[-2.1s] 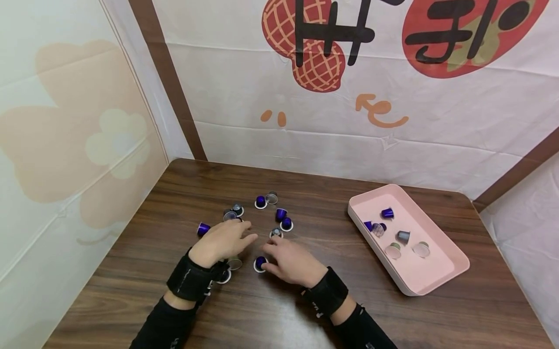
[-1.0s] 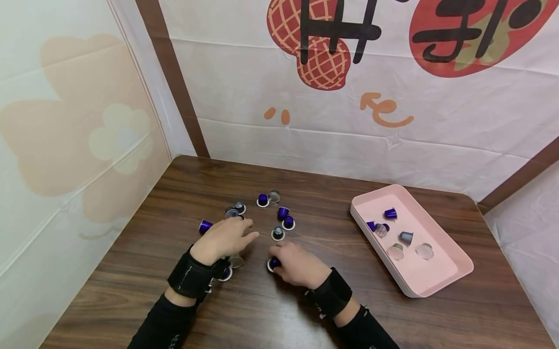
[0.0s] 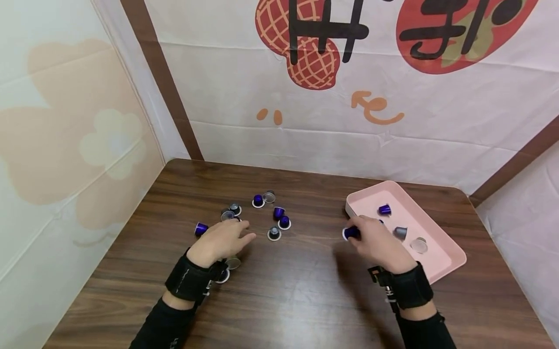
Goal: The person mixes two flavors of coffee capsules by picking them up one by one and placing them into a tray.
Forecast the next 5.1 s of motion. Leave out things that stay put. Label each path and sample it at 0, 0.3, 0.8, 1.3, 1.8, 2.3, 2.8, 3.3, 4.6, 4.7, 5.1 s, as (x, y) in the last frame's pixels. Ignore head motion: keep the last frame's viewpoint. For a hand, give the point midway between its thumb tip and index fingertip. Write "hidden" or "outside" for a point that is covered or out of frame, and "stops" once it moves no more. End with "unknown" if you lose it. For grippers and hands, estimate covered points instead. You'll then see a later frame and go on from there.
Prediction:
blue coffee capsule: (350, 233) (371, 234) (406, 241) (414, 257) (411, 261) stops
blue coffee capsule: (201, 230) (201, 230) (201, 230) (201, 230) (198, 228) (196, 227) (194, 226) (200, 219) (290, 230) stops
right hand: (335, 235) (355, 234) (389, 242) (400, 254) (383, 238) (343, 239) (336, 236) (332, 239) (285, 233) stops

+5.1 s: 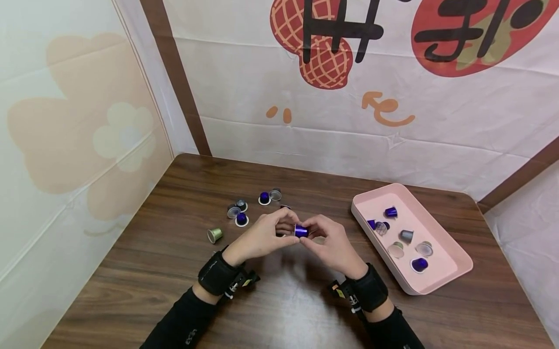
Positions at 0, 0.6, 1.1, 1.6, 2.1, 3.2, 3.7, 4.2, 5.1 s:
blue coffee capsule: (300, 231) (321, 227) (366, 216) (375, 209) (369, 212) stops
left hand: (288, 233) (269, 229) (261, 229) (257, 231) (255, 231) stops
right hand: (289, 233) (309, 227) (353, 216) (362, 209) (364, 207) (296, 220) (277, 219) (276, 220) (282, 231)

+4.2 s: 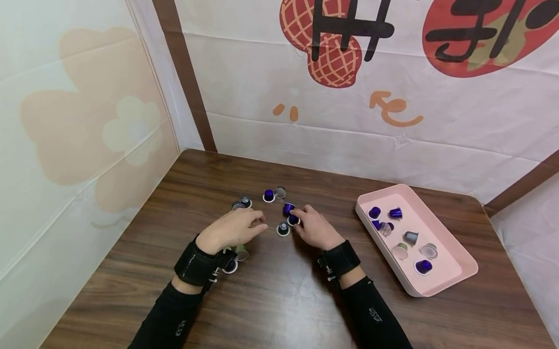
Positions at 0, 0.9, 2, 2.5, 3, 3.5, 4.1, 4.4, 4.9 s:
blue coffee capsule: (293, 219) (300, 228) (349, 211) (392, 209) (413, 217) (408, 220) stops
right hand: (281, 218) (286, 229) (335, 212) (379, 212) (400, 219) (401, 217) (353, 208) (317, 220) (281, 231)

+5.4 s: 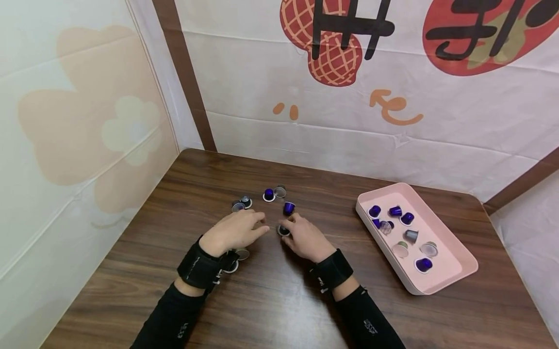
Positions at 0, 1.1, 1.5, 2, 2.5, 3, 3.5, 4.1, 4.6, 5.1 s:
gray coffee capsule: (283, 230) (322, 223) (356, 227) (418, 238) (447, 252) (445, 259) (445, 257) stops
left hand: (256, 225) (256, 226) (256, 226) (255, 228) (252, 227) (242, 243) (237, 249) (235, 253) (233, 252) (245, 242)
right hand: (269, 231) (309, 224) (342, 225) (402, 237) (431, 251) (438, 254) (412, 236) (355, 215) (345, 214) (333, 217)

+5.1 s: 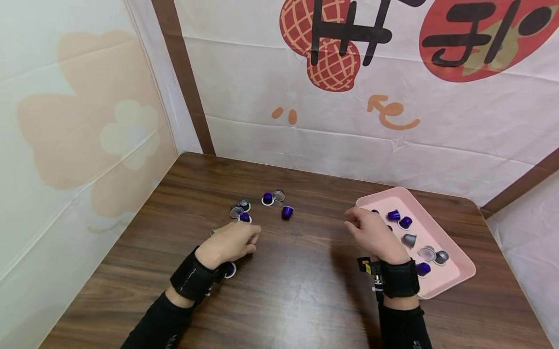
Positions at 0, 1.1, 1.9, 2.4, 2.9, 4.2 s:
green coffee capsule: hidden (300, 224) (308, 230) (371, 220) (414, 226) hidden
left hand: (243, 246) (285, 223) (285, 229) (263, 233) (250, 229) (233, 220)
right hand: (332, 221) (289, 226) (296, 227) (358, 221) (399, 225) (381, 222)

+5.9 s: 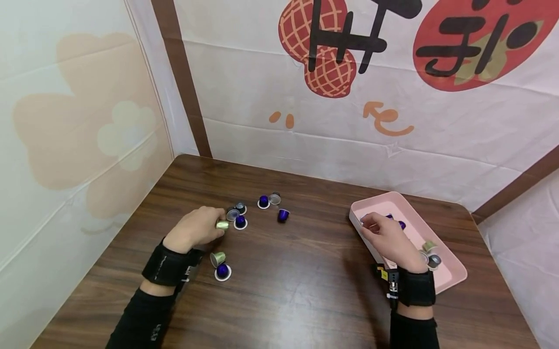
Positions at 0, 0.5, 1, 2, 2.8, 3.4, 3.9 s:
green coffee capsule: (222, 225) (275, 226) (293, 229) (305, 230) (366, 219) (415, 234) hidden
left hand: (214, 229) (265, 231) (282, 234) (279, 235) (271, 235) (267, 237) (261, 233)
right hand: (348, 226) (324, 229) (290, 233) (296, 231) (355, 219) (401, 232) unknown

